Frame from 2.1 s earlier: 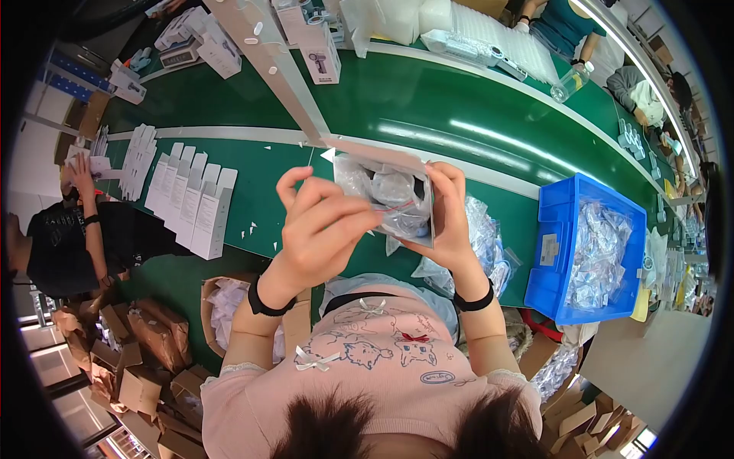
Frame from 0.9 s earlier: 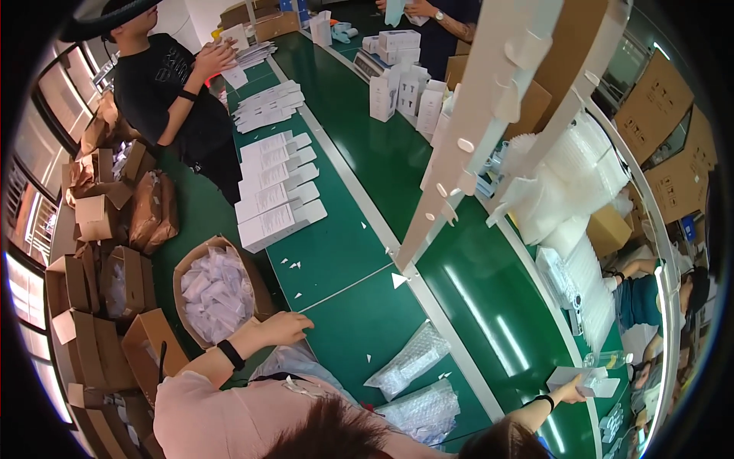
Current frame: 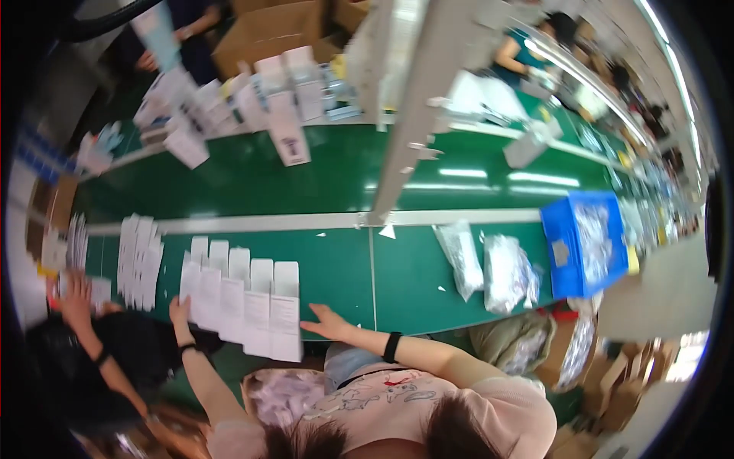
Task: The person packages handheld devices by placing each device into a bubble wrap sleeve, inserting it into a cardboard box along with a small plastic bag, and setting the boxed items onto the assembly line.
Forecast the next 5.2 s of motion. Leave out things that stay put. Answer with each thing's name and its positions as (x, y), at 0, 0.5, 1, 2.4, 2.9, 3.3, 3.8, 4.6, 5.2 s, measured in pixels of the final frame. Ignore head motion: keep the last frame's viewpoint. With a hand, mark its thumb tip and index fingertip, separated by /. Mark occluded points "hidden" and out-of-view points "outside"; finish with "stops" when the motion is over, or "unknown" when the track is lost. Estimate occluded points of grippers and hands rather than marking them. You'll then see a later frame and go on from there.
white cardboard box: (286, 316) (397, 279) (501, 260) (498, 240) (521, 251) (532, 252) (524, 253) (560, 187) (553, 146)
white cardboard box: (258, 312) (361, 285) (359, 279) (359, 279) (359, 279) (359, 279) (359, 279) (359, 279) (366, 291)
white cardboard box: (233, 302) (333, 283) (343, 281) stops
white cardboard box: (210, 293) (305, 283) (314, 280) stops
white cardboard box: (192, 285) (276, 282) (285, 282) stops
bubble-wrapped device: (461, 259) (461, 259) (461, 259) (430, 244) (437, 242) (440, 244) hidden hidden hidden
small plastic accessory bag: hidden hidden hidden (522, 284) (530, 250) (474, 250) (453, 251) hidden hidden
left hand: (188, 297)/(184, 297) (261, 300)/(249, 299) (450, 283)/(413, 234) (439, 261)/(413, 235) (439, 260)/(437, 240) (439, 256)/(442, 247) (428, 240)/(420, 240) (377, 277)/(368, 262) (368, 289)/(355, 277)
right hand: (302, 326)/(308, 301) (388, 294)/(404, 265) (461, 285)/(465, 248) (521, 283)/(530, 271) (529, 247)/(531, 240) (482, 252)/(472, 245) (462, 250)/(460, 239) (467, 233)/(459, 198) (535, 152)/(553, 155)

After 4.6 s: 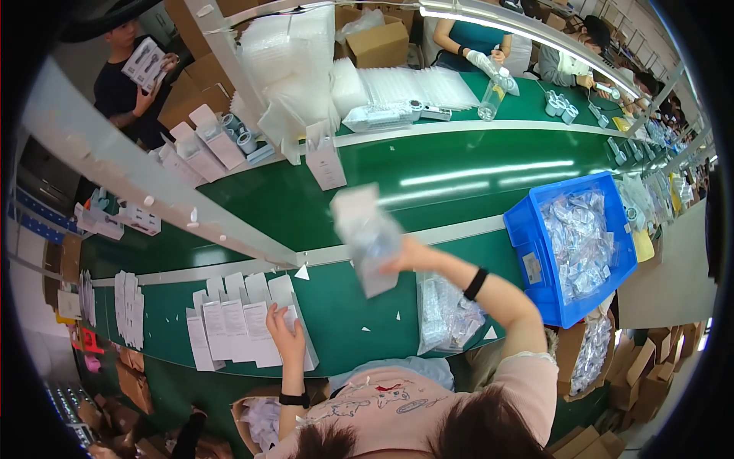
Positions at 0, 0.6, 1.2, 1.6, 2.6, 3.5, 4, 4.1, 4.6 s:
white cardboard box: (369, 242) (509, 133) (481, 176) stops
white cardboard box: (290, 318) (291, 335) (312, 312) (362, 284) (341, 295) (346, 313) (349, 315) stops
bubble-wrapped device: (435, 312) (435, 312) (432, 311) (417, 310) (345, 304) hidden hidden hidden hidden
small plastic accessory bag: hidden hidden hidden hidden (461, 289) (348, 326) (352, 317) stops
left hand: (296, 322)/(283, 308) (292, 332)/(278, 322) (329, 323)/(294, 301) (372, 303)/(346, 273) (364, 319)/(323, 306) (337, 317)/(331, 308) (340, 321)/(334, 314) (341, 318)/(333, 313) (335, 316)/(330, 313)
right hand: (381, 272)/(372, 230) (501, 144)/(526, 142) (422, 297)/(435, 273) (411, 297)/(420, 260) (442, 290)/(453, 271) (364, 326)/(361, 321) (363, 345)/(361, 335) (362, 343)/(360, 332) (370, 328)/(367, 285)

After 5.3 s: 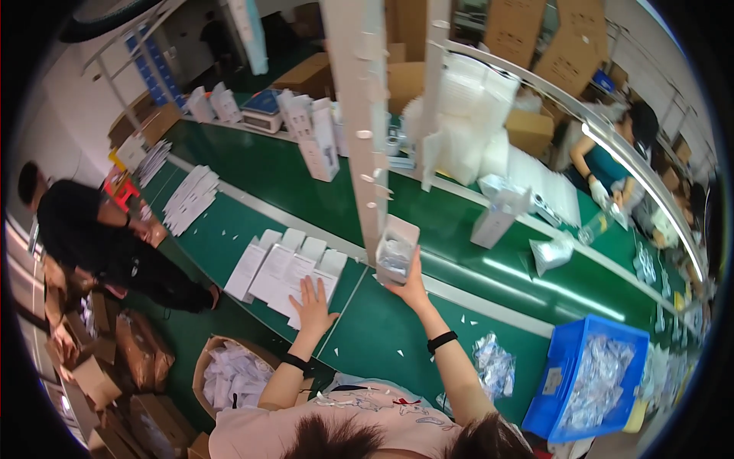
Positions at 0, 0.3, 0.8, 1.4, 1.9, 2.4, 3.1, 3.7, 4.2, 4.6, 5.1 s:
white cardboard box: (500, 216) (500, 216) (491, 213) (444, 265) (434, 279) (402, 269) (397, 274) stops
white cardboard box: (396, 252) (395, 253) (395, 253) (395, 253) (390, 266) (353, 258) (363, 256) stops
white cardboard box: (320, 285) (320, 285) (320, 285) (320, 285) (320, 285) (320, 285) (320, 285) (336, 297) (439, 324) (443, 334) (436, 340)
bubble-wrapped device: (552, 254) (552, 254) (552, 254) (552, 254) (552, 254) (552, 254) (486, 225) (462, 319) (457, 370) (470, 383) (499, 346)
right hand: (392, 284)/(420, 247) (477, 233)/(514, 219) (479, 222)/(489, 212) (445, 273)/(439, 252) (439, 295)/(432, 281) (410, 284)/(403, 271) (458, 250)/(465, 239) (450, 318)/(468, 295) (453, 356)/(458, 326) (460, 360)/(467, 331) (487, 333)/(527, 336)

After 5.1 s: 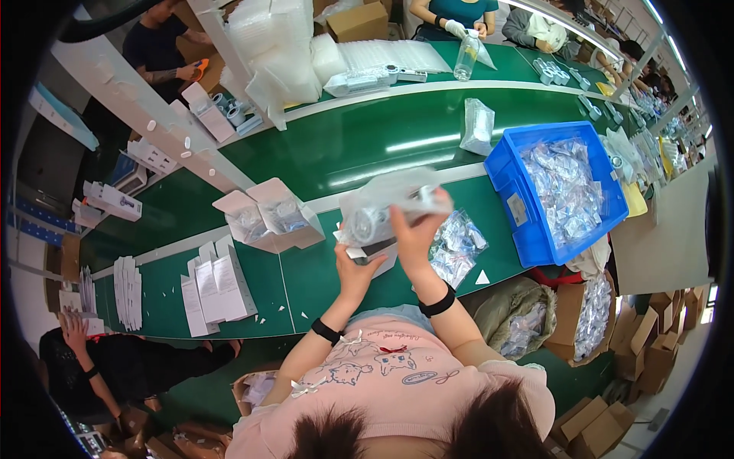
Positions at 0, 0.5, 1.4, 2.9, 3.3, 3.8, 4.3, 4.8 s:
white cardboard box: (369, 244) (367, 254) (358, 249) (361, 246) (332, 191) (276, 205) stops
white cardboard box: (232, 283) (232, 283) (232, 283) (232, 283) (237, 283) (293, 255) (354, 266) (350, 224)
bubble-wrapped device: (392, 207) (369, 233) (342, 253) hidden hidden hidden hidden hidden
bubble-wrapped device: (477, 126) (477, 126) (477, 126) (477, 126) (477, 126) (477, 126) (355, 151) (413, 164)
small plastic accessory bag: hidden hidden (434, 219) (373, 249) (342, 194) hidden hidden hidden
left hand: (386, 259)/(352, 237) (380, 268)/(357, 245) (354, 248)/(344, 247) (276, 273)/(249, 257) (258, 306)/(221, 291) (312, 311)/(277, 286) (367, 275)/(349, 238) (364, 251)/(344, 209)
right hand: (399, 204)/(443, 183) (375, 255)/(374, 228) (438, 216)/(453, 194) (375, 274)/(381, 225) (345, 223)/(347, 181) (328, 224)/(309, 189) (356, 145)/(368, 124) (427, 154)/(439, 141)

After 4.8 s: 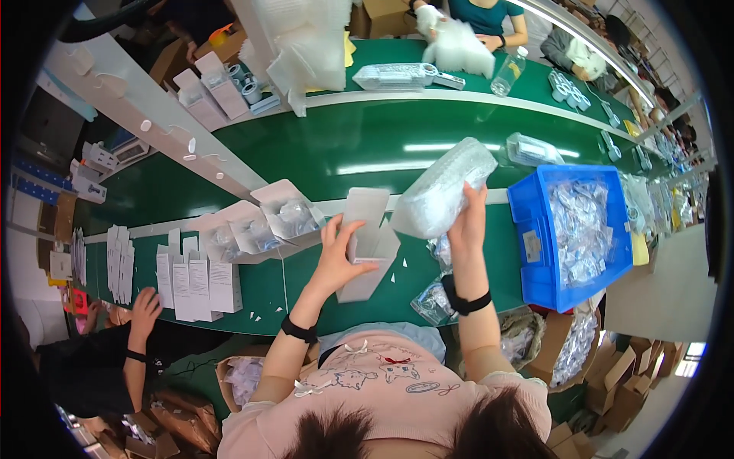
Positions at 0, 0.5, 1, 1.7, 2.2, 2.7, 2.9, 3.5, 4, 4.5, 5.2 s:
white cardboard box: (367, 247) (365, 247) (359, 255) (356, 249) (353, 249) (349, 249) (363, 255) (368, 242) (361, 242) (323, 207) (329, 208)
bubble-wrapped device: (443, 189) (436, 284) (395, 327) hidden hidden hidden hidden hidden hidden hidden hidden
bubble-wrapped device: (533, 150) (533, 150) (533, 150) (533, 150) (533, 150) (533, 150) (533, 150) (533, 150) (533, 150) (533, 150) (407, 154)
small plastic accessory bag: hidden hidden (453, 243) (371, 255) (361, 255) (360, 251) (368, 256) (374, 250) (368, 247) (331, 214) hidden
left hand: (375, 270)/(360, 224) (388, 258)/(354, 241) (364, 268)/(341, 247) (345, 240)/(335, 242) (345, 240)/(336, 242) (342, 242)/(335, 242) (346, 243)/(341, 240) (376, 277)/(375, 265) (371, 278)/(371, 268) (229, 296)/(201, 293) (225, 306)/(190, 295)
right hand: (461, 184)/(472, 167) (393, 239)/(406, 222) (465, 252)/(475, 236) (376, 252)/(387, 252) (362, 261)/(367, 257) (371, 278)/(374, 254) (373, 278)/(384, 227) (374, 273)/(385, 217) (372, 268)/(377, 218) (336, 234)/(339, 185) (392, 163)/(387, 142)

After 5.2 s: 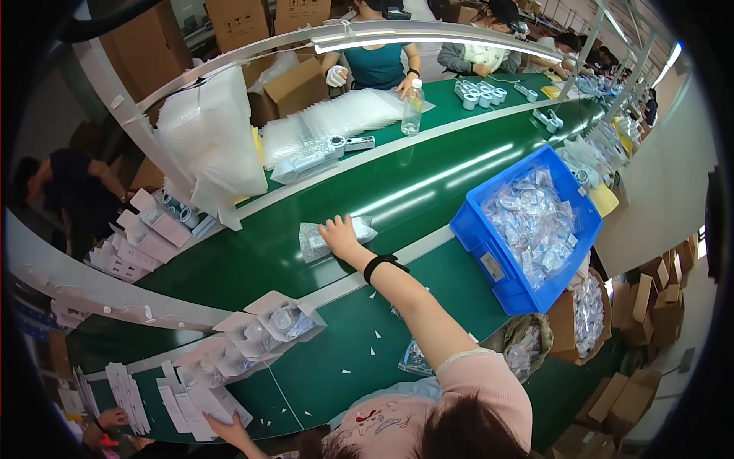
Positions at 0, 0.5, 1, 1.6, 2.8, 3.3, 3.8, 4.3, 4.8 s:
white cardboard box: (224, 407) (285, 353) (344, 360) (341, 357) (322, 348) (277, 390) (237, 393) stops
row of white cardboard boxes: (185, 410) (185, 410) (185, 410) (185, 410) (185, 410) (185, 410) (185, 410) (199, 409) outside
bubble-wrapped device: (336, 238) (358, 377) (400, 359) (346, 401) (312, 397) hidden hidden hidden hidden
small plastic accessory bag: hidden hidden hidden hidden (320, 363) (282, 391) (241, 398) stops
left hand: (236, 418)/(202, 416) (332, 396)/(273, 393) (358, 371)/(326, 342) (369, 348)/(331, 351) (305, 343)/(297, 346) (257, 385)/(254, 386) (218, 413)/(208, 413) (188, 417)/(176, 418) outside/(207, 458)
right hand: (332, 244)/(320, 226) (383, 360)/(348, 318) (404, 356)/(393, 319) (345, 355)/(350, 334) (341, 360)/(331, 358) (367, 350)/(358, 341) (328, 413)/(317, 412) (237, 426)/(234, 402) outside/(231, 444)

